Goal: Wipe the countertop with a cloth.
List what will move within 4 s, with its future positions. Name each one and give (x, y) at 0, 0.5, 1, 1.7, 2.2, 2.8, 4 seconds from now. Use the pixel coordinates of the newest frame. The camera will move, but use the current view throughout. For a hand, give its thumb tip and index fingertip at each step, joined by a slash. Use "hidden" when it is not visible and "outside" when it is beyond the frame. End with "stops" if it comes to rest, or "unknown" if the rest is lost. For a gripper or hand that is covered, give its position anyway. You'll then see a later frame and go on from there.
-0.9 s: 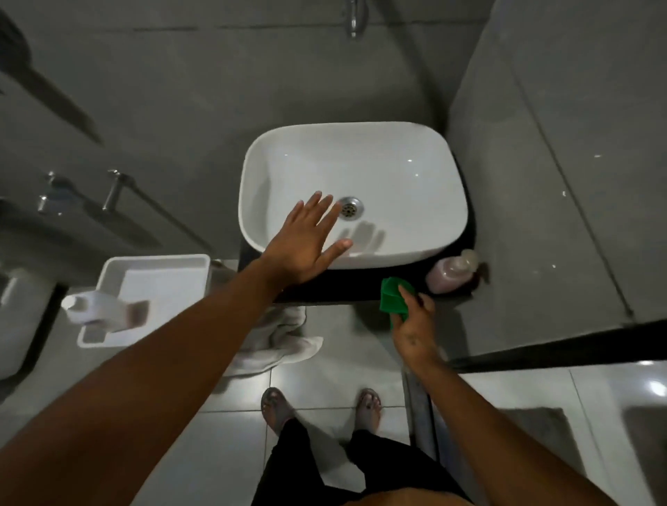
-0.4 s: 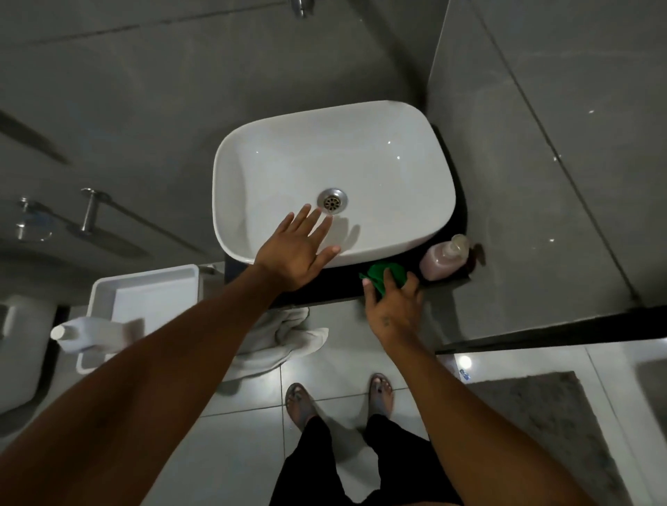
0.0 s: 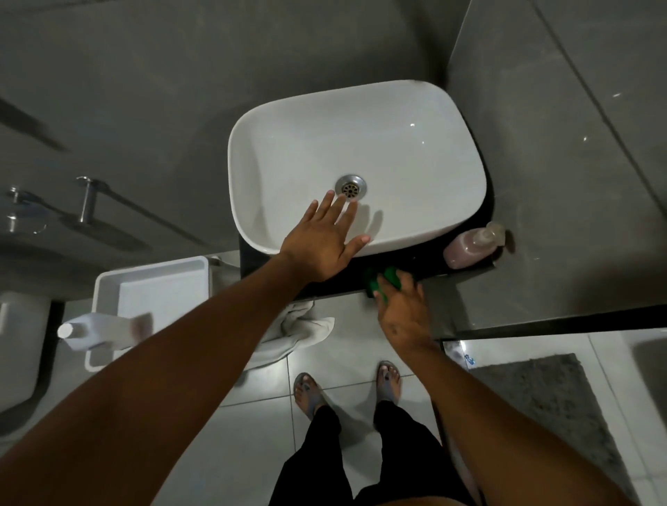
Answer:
green cleaning cloth: (385, 281) (373, 271) (266, 281) (321, 283) (406, 265) (328, 278) (169, 307)
left hand: (362, 236)/(350, 201) (293, 243)/(304, 208) (260, 238)/(276, 199) (291, 236)/(303, 201) (323, 240)/(335, 208) (287, 238)/(298, 207) (176, 341)/(162, 329)
right hand: (379, 293)/(380, 276) (371, 280)/(377, 268) (257, 299)/(259, 279) (317, 292)/(323, 277) (401, 275)/(409, 268) (326, 290)/(332, 274) (169, 315)/(172, 301)

